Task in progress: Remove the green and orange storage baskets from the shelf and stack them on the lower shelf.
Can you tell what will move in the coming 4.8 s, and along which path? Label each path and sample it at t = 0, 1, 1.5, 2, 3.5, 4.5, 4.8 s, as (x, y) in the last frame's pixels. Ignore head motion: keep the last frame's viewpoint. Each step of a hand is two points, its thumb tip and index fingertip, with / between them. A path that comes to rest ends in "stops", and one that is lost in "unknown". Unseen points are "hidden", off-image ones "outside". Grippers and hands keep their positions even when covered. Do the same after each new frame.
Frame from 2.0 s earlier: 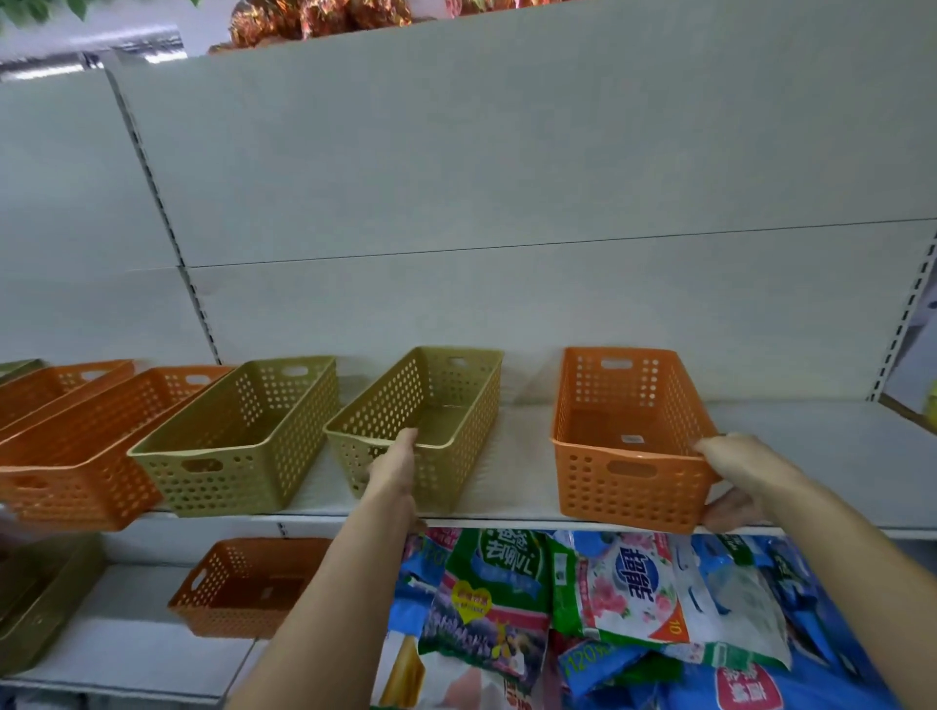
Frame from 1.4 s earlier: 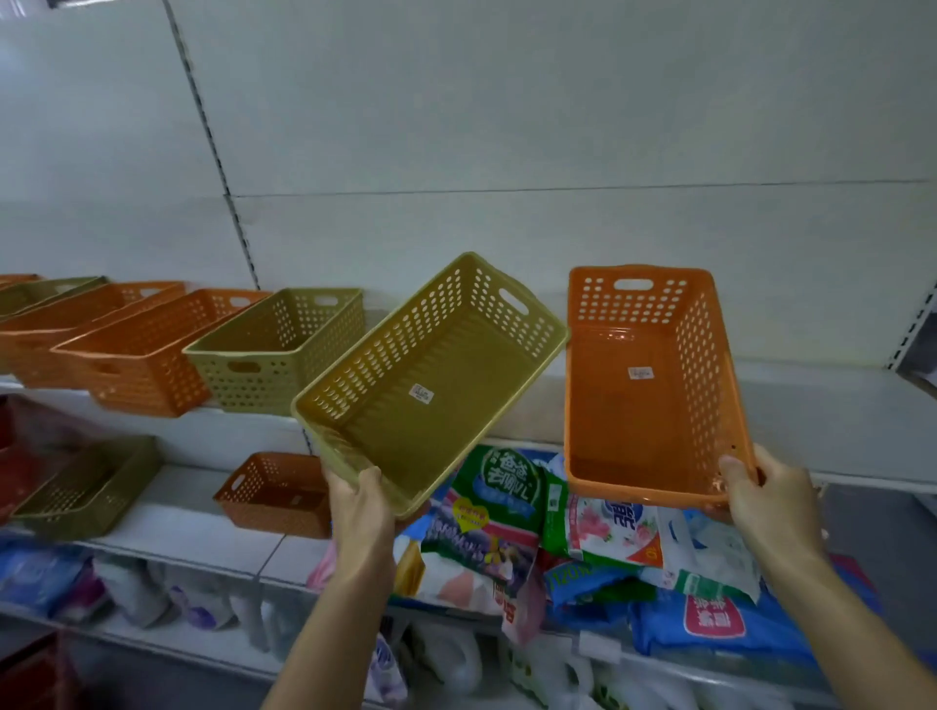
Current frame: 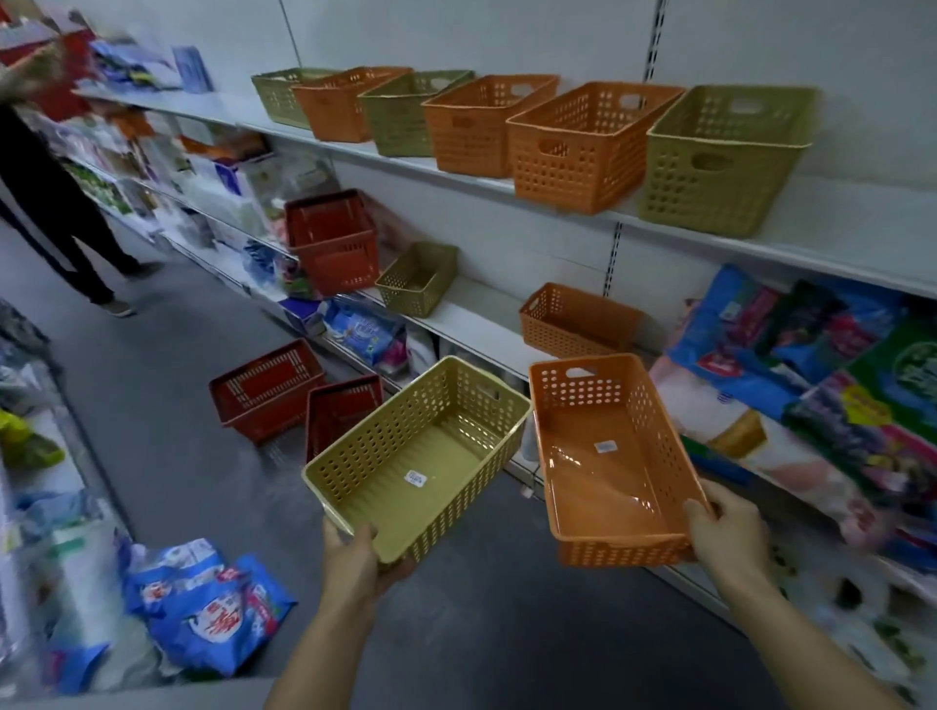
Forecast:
orange perforated storage basket: (608, 457) (607, 322) (580, 321) hidden hidden (593, 354) (593, 354)
green perforated storage basket: (419, 457) (443, 343) (438, 344) hidden hidden (432, 255) (412, 233)
left hand: (371, 523)/(354, 492) (429, 388)/(402, 371) (426, 385)/(402, 376) unknown
right hand: (691, 496)/(671, 483) (635, 300)/(632, 304) (613, 299)/(609, 306) unknown

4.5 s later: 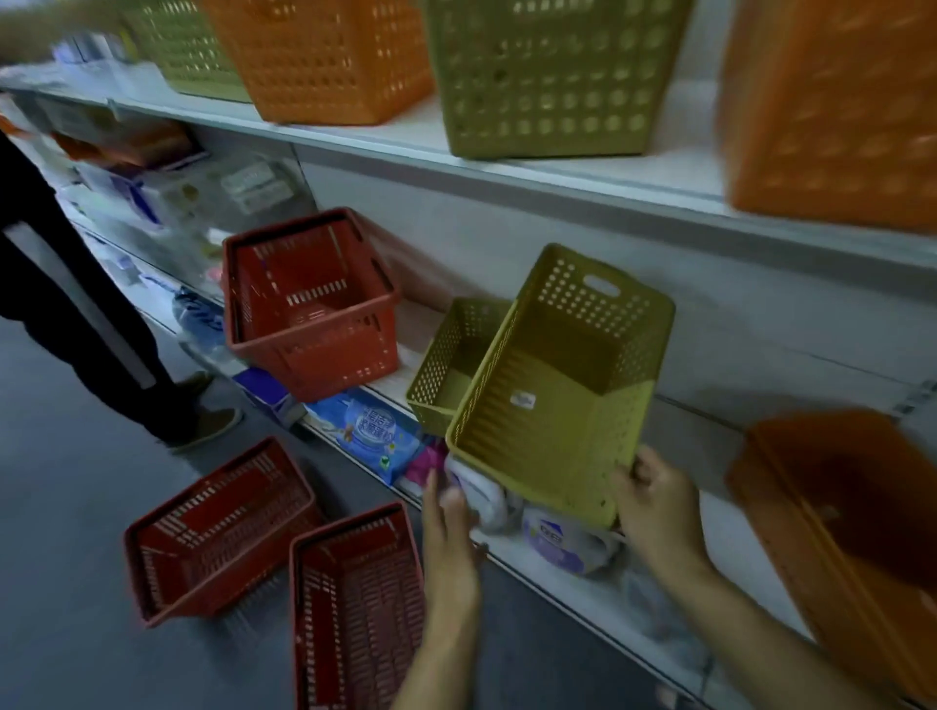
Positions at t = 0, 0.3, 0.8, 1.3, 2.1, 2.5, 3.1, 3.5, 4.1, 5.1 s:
green perforated storage basket: (561, 384) (500, 315) (502, 364) (554, 412) (522, 403) stops
left hand: (455, 481)/(436, 459) (377, 359)/(381, 358) (407, 379)/(410, 364) (466, 449)/(461, 413) outside unknown
right hand: (613, 475)/(610, 483) (510, 373)/(508, 377) (523, 386)/(522, 389) (576, 455)/(577, 444) outside unknown

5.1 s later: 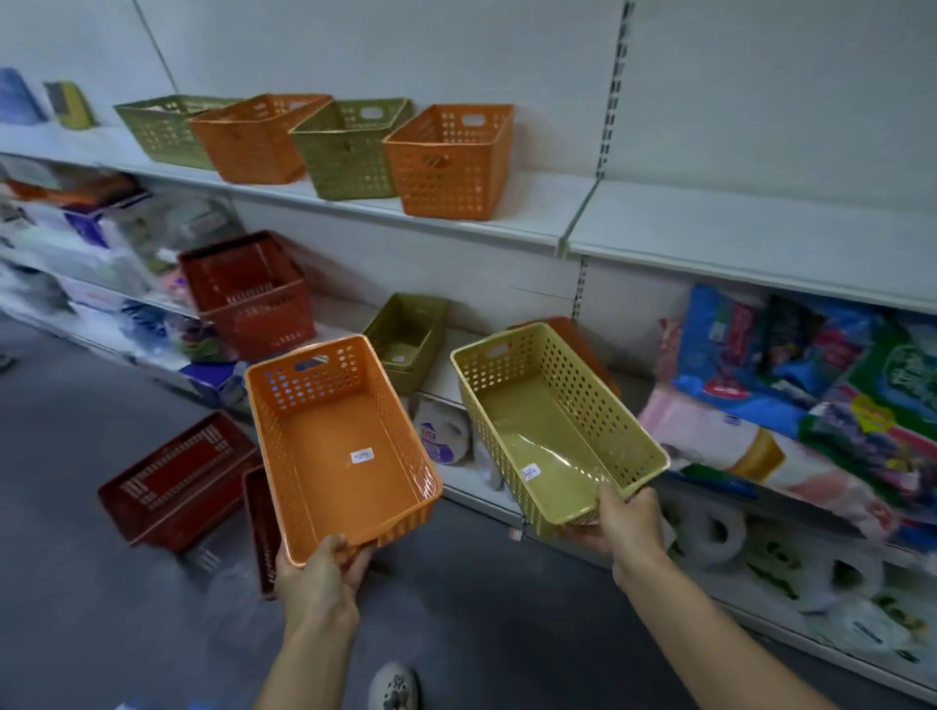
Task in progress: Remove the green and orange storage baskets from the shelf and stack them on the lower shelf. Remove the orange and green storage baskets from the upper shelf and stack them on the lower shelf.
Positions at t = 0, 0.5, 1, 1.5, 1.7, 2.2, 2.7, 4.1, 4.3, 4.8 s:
green perforated storage basket: (556, 425) (436, 357) (415, 318) (408, 319) stops
orange perforated storage basket: (341, 447) (279, 396) (293, 335) (305, 333) (323, 324) (426, 335) (595, 341) (578, 360) stops
left hand: (343, 538)/(305, 516) (252, 447)/(234, 435) (248, 365)/(239, 348) (256, 360)/(250, 345) (275, 353)/(268, 339) (405, 378)/(393, 365) (543, 393)/(530, 391) (414, 350)/(419, 338) (346, 293)/(352, 279) (282, 124)/(288, 120)
right hand: (590, 484)/(604, 477) (414, 379)/(428, 378) (369, 323)/(378, 332) (361, 333)/(367, 333) (351, 327)/(344, 341) (441, 368)/(444, 364) (612, 370)/(622, 363) (462, 344)/(459, 330) (422, 273)/(420, 263) (478, 118)/(508, 130)

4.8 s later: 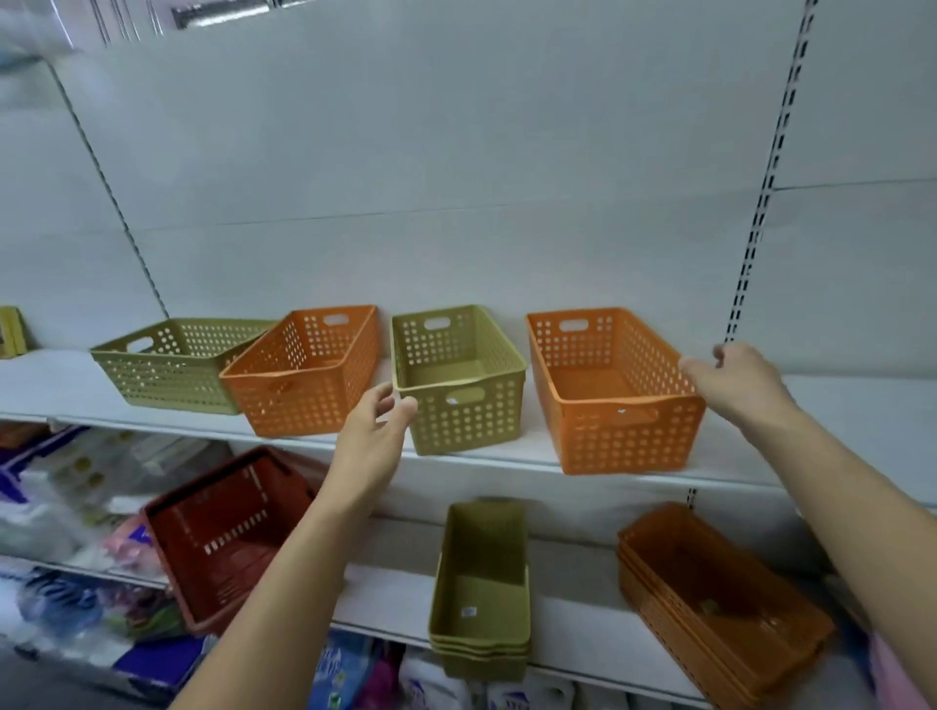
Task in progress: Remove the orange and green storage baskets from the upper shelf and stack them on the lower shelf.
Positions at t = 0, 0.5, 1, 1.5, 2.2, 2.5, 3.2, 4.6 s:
orange perforated storage basket: (612, 388) (614, 337) (478, 228) (292, 287) (303, 319) (288, 318) stops
green perforated storage basket: (173, 363) (173, 363) (173, 363) (173, 363) (196, 364) (212, 362) (115, 346) (437, 298)
left hand: (413, 395)/(405, 379) (422, 379)/(425, 372) (358, 376)/(356, 357) (152, 361)/(160, 346) (174, 334)/(134, 377) (197, 353)/(193, 370) outside (389, 340)/(392, 309)
right hand: (686, 359)/(710, 364) (692, 336)/(678, 350) (525, 244)/(516, 252) (320, 297)/(316, 311) (311, 330)/(326, 328) (301, 334)/(323, 328) (371, 397)/(363, 388) (507, 300)/(503, 317)

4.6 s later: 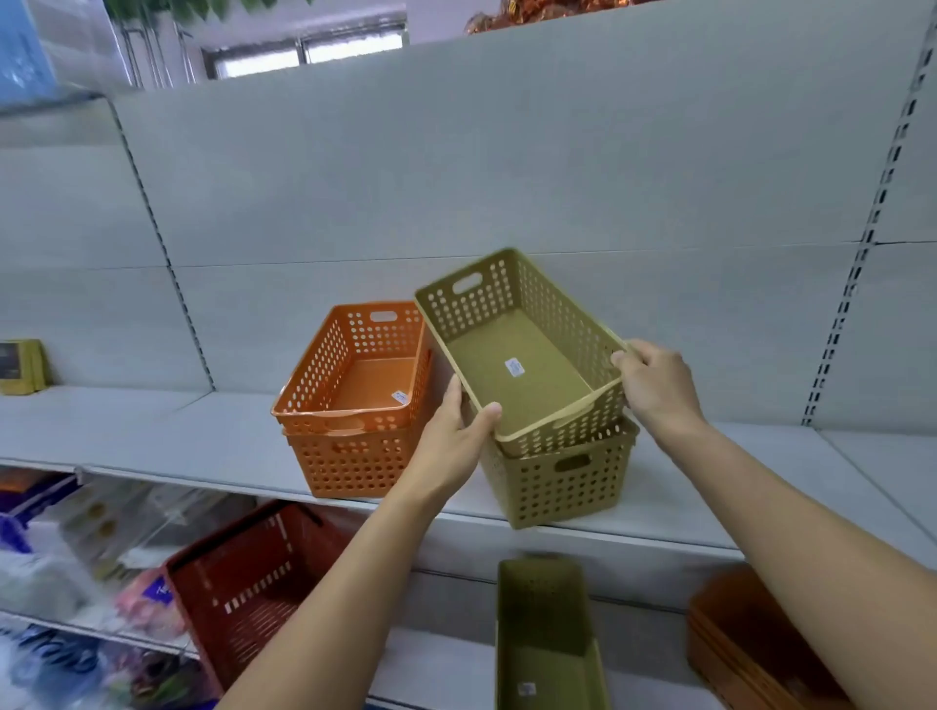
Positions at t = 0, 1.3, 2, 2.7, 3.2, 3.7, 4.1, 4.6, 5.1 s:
orange perforated storage basket: (359, 373) (334, 399) (323, 560) outside outside outside (399, 700) (458, 690) outside
green perforated storage basket: (564, 476) (535, 484) (581, 548) outside (583, 695) (555, 648) (552, 671) hidden hidden
orange perforated storage basket: (356, 457) (341, 445) (365, 617) outside outside outside outside outside outside
green perforated storage basket: (524, 351) (532, 421) (567, 504) outside (581, 631) (553, 596) (548, 629) (547, 637) (547, 637)
left hand: (496, 405)/(492, 368) (300, 441)/(270, 445) outside outside outside outside outside outside outside
right hand: (622, 362)/(619, 380) (564, 436)/(568, 454) (700, 615)/(695, 570) outside outside (553, 668)/(563, 666) (558, 703)/(560, 696) outside outside

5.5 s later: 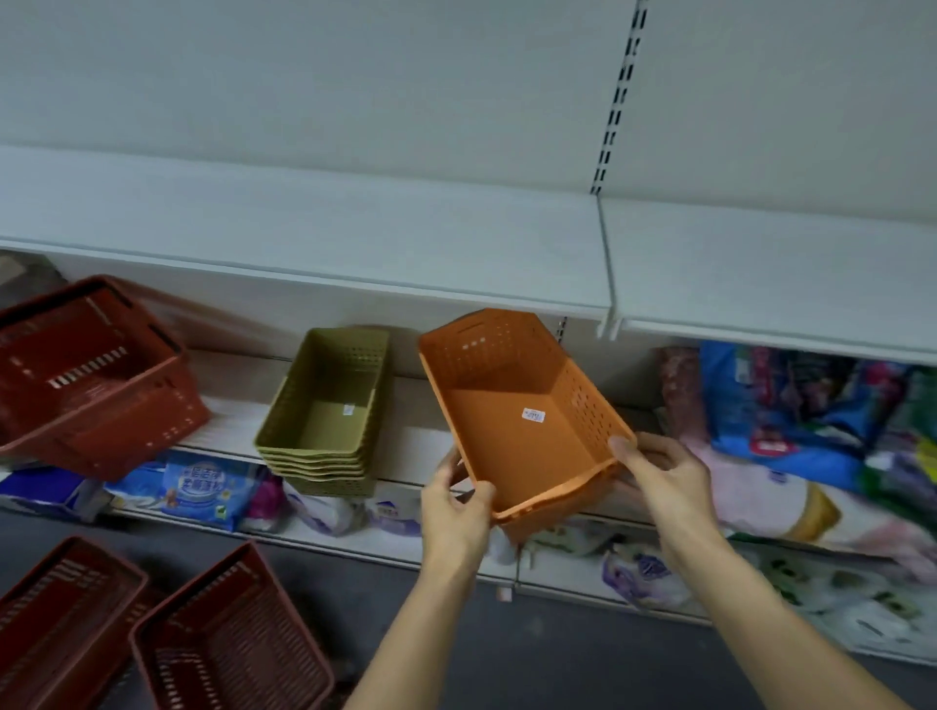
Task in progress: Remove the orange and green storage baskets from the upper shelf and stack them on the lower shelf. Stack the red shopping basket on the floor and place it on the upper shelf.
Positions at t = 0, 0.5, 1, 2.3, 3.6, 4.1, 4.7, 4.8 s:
orange perforated storage basket: (523, 414) (567, 395) (551, 422) (528, 419) stops
orange perforated storage basket: (534, 461) (598, 405) (583, 437) (373, 466) hidden hidden hidden hidden
red shopping basket: (91, 378) (91, 378) (91, 378) (91, 378) (151, 402) (145, 495) (152, 642) (163, 668)
left hand: (484, 480)/(469, 440) (571, 447)/(550, 409) (550, 466)/(524, 439) (47, 680)/(67, 652) outside outside outside outside/(0, 678)
right hand: (611, 442)/(626, 436) (662, 406)/(660, 405) (624, 465)/(628, 440) (167, 612)/(150, 595) (71, 443)/(86, 444) (62, 575)/(65, 569) outside/(181, 670) outside/(201, 696)

